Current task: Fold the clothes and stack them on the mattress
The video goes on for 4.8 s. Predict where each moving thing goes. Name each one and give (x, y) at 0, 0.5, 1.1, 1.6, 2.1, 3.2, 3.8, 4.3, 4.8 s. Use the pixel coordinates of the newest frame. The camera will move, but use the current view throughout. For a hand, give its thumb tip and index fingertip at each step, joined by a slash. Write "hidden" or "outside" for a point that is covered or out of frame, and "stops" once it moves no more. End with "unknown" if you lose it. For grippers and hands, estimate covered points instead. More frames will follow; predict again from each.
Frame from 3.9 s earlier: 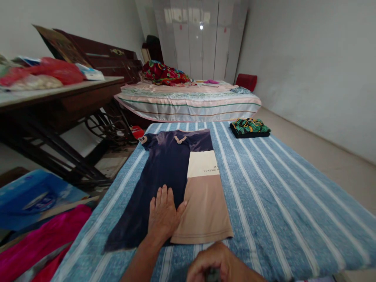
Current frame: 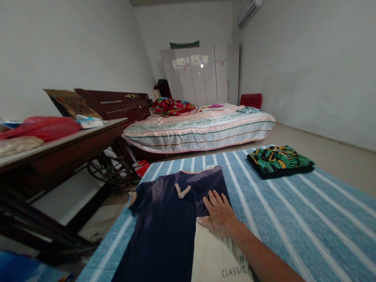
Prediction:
navy, cream and tan T-shirt: (182, 243) (182, 243) (184, 249) (185, 250) (186, 250) (183, 259) (184, 258) (184, 259) (182, 261)
right hand: (197, 220)/(203, 198) (198, 220)/(203, 199) (198, 223)/(198, 203) (200, 223)/(193, 210) (199, 224)/(192, 214) (199, 225)/(193, 217) (199, 223)/(193, 218) (200, 223)/(194, 222) (200, 223)/(195, 224)

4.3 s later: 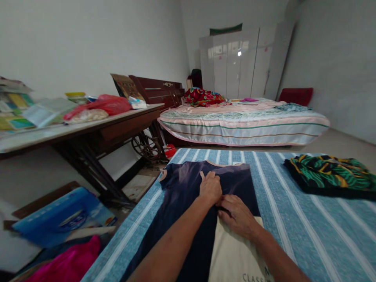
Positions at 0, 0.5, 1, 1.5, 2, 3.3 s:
left hand: (219, 184)/(219, 181) (225, 186)/(217, 177) (224, 186)/(216, 177) (207, 175)/(210, 175) (207, 180)/(210, 177) (228, 187)/(220, 175)
right hand: (221, 213)/(215, 209) (221, 212)/(216, 211) (233, 195)/(228, 195) (228, 200)/(225, 198) (216, 201)/(212, 201) (216, 207)/(214, 212)

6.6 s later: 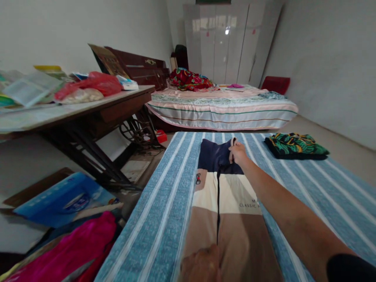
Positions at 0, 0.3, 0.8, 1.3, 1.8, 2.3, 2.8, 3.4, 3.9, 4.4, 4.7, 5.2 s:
navy, cream and tan T-shirt: (223, 205) (223, 204) (226, 203) (226, 202) (223, 203) (223, 203) (223, 203) (223, 203) (223, 203) (220, 196) stops
right hand: (228, 147)/(231, 145) (229, 152)/(231, 147) (229, 157)/(230, 153) (230, 156)/(231, 154) (208, 196)/(202, 187) (202, 209)/(201, 198) (235, 208)/(229, 204) (245, 218)/(238, 219) (228, 171)/(227, 174) (234, 158)/(234, 163) (224, 155)/(224, 154) (227, 151)/(229, 151)

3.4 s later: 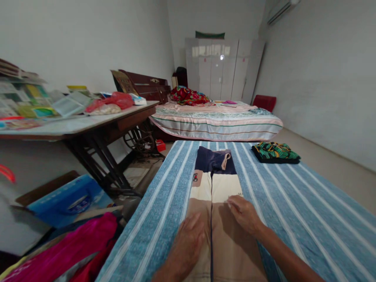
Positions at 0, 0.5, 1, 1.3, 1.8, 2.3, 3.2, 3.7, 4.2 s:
navy, cream and tan T-shirt: (216, 199) (216, 199) (214, 194) (214, 191) (214, 191) (215, 196) (215, 193) stops
left hand: (198, 232)/(205, 222) (205, 185)/(203, 174) (205, 185)/(203, 176) (205, 184)/(203, 176) (205, 185)/(203, 177) (210, 183)/(208, 179) (206, 173)/(210, 177) (208, 170)/(205, 165) (208, 170)/(205, 165)
right hand: (231, 204)/(226, 206) (220, 171)/(219, 174) (225, 162)/(225, 165) (217, 159)/(217, 157) (219, 155)/(221, 155) (217, 160)/(220, 149) (222, 163)/(218, 153) (225, 155)/(224, 154) (199, 150)/(200, 150)

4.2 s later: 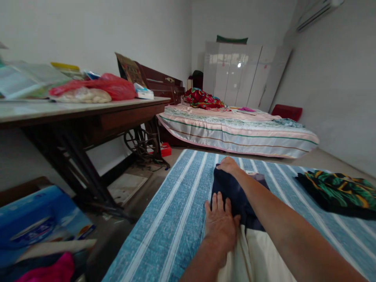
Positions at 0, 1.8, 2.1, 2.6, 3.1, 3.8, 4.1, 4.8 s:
navy, cream and tan T-shirt: (243, 251) (243, 248) (243, 245) (247, 243) (241, 242) (242, 239) (244, 246) (244, 256)
left hand: (237, 213)/(228, 198) (226, 188)/(219, 193) (226, 174)/(223, 168) (231, 176)/(223, 170) (231, 176)/(222, 170) (232, 175)/(222, 168) (234, 175)/(223, 168) (233, 170)/(225, 169)
right hand: (218, 168)/(220, 168) (249, 184)/(253, 187) (251, 182)/(250, 182) (257, 186)/(255, 174) (260, 188)/(254, 177) (260, 187)/(254, 177) (261, 186)/(255, 177) (262, 188)/(258, 179)

